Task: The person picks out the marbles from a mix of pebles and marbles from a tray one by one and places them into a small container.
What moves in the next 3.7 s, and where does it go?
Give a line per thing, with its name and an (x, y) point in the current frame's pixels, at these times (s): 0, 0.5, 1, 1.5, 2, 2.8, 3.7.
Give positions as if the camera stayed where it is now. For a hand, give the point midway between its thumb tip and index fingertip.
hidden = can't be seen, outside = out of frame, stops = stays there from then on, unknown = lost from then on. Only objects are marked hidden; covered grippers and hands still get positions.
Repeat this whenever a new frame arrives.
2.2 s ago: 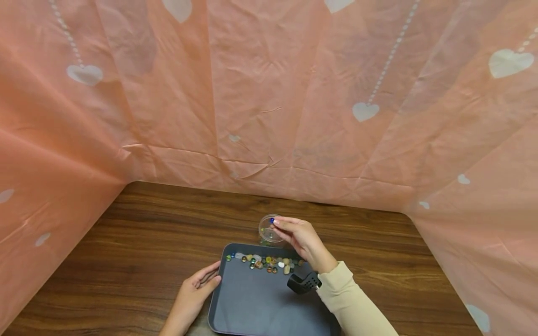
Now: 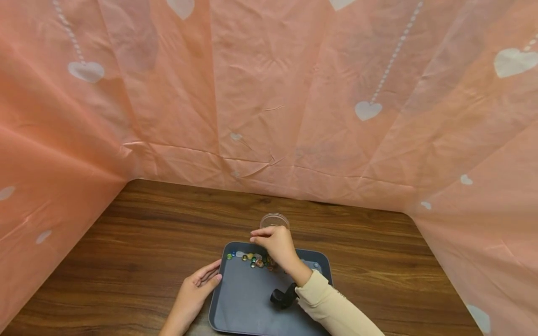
yellow-green marble: (230, 257) (230, 257) (230, 256) (228, 261) (228, 261) (256, 233) (275, 222)
right hand: (256, 236) (238, 254) (235, 257) (232, 260) (231, 260) (264, 231) (279, 221)

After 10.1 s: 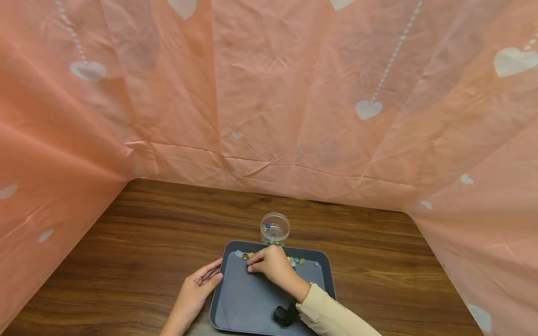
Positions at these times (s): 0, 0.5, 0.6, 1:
clear bluish marble: (249, 266) (263, 238) (269, 232) (276, 224)
right hand: (251, 267) (269, 238) (273, 233) (279, 225)

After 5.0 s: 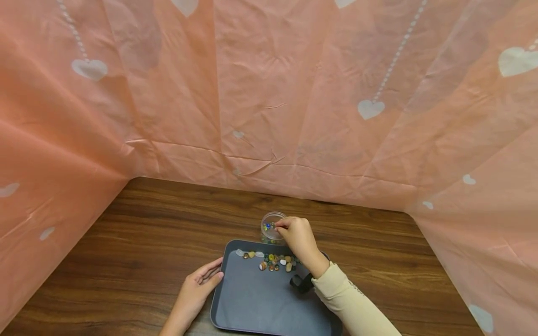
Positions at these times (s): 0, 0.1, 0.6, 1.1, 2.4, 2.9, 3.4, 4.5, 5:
amber marble: (277, 268) (277, 268) (277, 268) (277, 268) (276, 266) (274, 260) (281, 232) (278, 226) (274, 227)
right hand: (280, 227) (279, 227) (287, 229) (304, 239) (279, 264) (277, 260) (288, 231) (282, 226) (286, 236)

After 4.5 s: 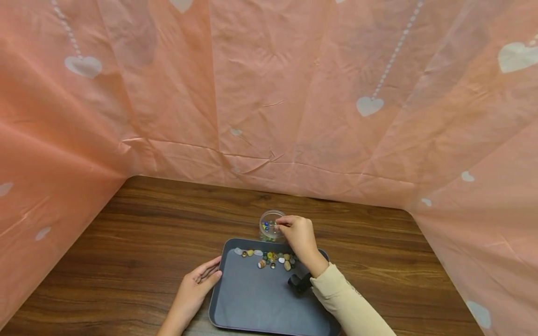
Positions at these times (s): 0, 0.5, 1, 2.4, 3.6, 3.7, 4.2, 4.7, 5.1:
brown glass marble: (272, 266) (272, 266) (272, 266) (274, 253) (276, 222) (275, 223) (275, 221) hidden hidden
right hand: (280, 224) (284, 235) (278, 255) (279, 253) (280, 224) (279, 224) (277, 222) (254, 235) (247, 249)

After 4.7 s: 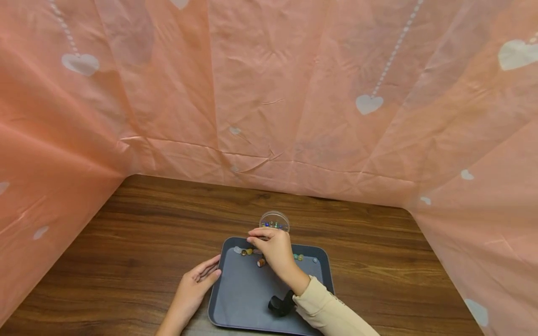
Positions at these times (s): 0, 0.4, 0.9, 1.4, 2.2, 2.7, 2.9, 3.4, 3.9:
orange-brown marble: (244, 253) (243, 253) (242, 253) (240, 253) (278, 218) (277, 220) (274, 221) hidden hidden
right hand: (254, 234) (247, 248) (245, 252) (243, 252) (286, 216) (281, 221) (279, 222) (292, 225) (300, 240)

